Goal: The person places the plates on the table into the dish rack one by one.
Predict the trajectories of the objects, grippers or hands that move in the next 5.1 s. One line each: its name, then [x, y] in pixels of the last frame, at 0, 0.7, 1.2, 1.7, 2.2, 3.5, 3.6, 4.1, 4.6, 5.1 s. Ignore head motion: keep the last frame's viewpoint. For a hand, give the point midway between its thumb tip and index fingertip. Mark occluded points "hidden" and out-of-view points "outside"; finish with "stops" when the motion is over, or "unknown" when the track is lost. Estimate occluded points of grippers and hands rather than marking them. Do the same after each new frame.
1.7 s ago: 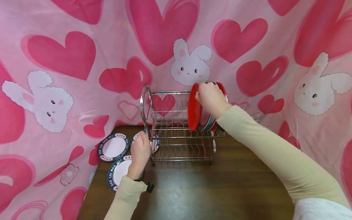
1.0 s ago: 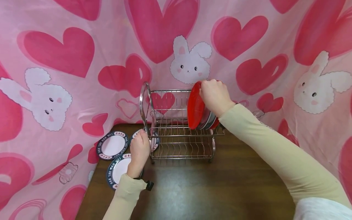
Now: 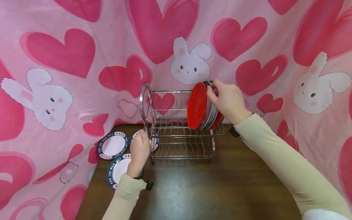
left hand: [143, 136] [143, 136] [143, 136] [143, 136] [142, 137] [109, 172] [106, 176] [104, 183] [106, 183] [107, 183]
right hand: [212, 90] [228, 109] [228, 124] [224, 128] stops

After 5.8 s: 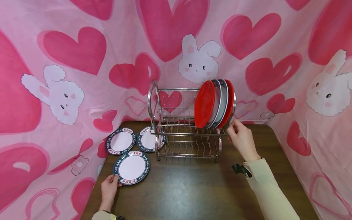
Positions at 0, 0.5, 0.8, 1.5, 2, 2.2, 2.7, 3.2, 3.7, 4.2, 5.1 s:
white plate with blue lettered rim: [131, 167] [132, 168] [134, 166] [132, 162] [130, 157] [128, 155] [123, 155] [121, 155] [127, 155] [136, 154] [154, 151]
left hand: [115, 177] [114, 175] [115, 173] [112, 167] [108, 163] [104, 161] [98, 159] [94, 157] [97, 154] [107, 152] [128, 145]

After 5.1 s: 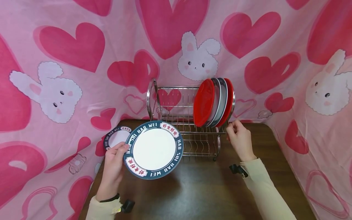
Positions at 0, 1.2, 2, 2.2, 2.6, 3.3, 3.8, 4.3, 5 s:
white plate with blue lettered rim: [153, 150] [168, 143] [179, 142] [181, 143] [186, 145] [189, 140] [196, 119] [198, 96] [195, 101]
left hand: [127, 144] [143, 137] [154, 137] [157, 137] [161, 139] [161, 135] [148, 124] stops
right hand: [231, 128] [228, 130] [210, 140] [209, 140] [208, 136] [214, 127] [218, 106] [209, 80] [197, 82]

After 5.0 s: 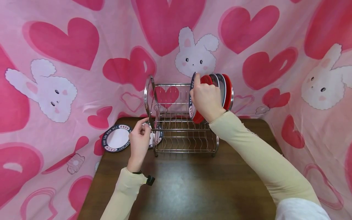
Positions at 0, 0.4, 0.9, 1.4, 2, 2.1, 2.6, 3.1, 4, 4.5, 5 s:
right hand: [196, 79] [191, 83] [189, 85] [194, 84] [199, 85] [200, 86] [201, 89] [198, 91] [227, 109] [234, 121] [230, 120]

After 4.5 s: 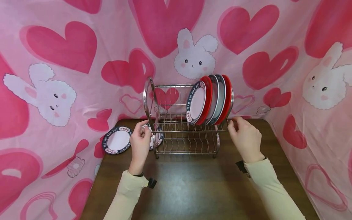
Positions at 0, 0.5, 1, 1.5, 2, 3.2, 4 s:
left hand: [147, 125] [146, 125] [144, 128] [134, 137] [125, 146] [110, 153] [111, 156]

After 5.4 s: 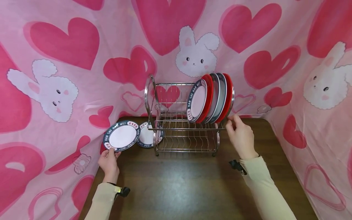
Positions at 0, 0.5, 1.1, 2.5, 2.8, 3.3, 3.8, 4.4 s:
white plate with blue lettered rim: [122, 136] [123, 134] [119, 133] [142, 134] [142, 134] [154, 135] [159, 134] [166, 127]
left hand: [110, 149] [108, 148] [102, 147] [115, 142] [118, 142] [130, 141] [135, 139] [132, 132]
right hand: [231, 121] [231, 121] [231, 121] [207, 127] [184, 125] [180, 123] [183, 122] [191, 116]

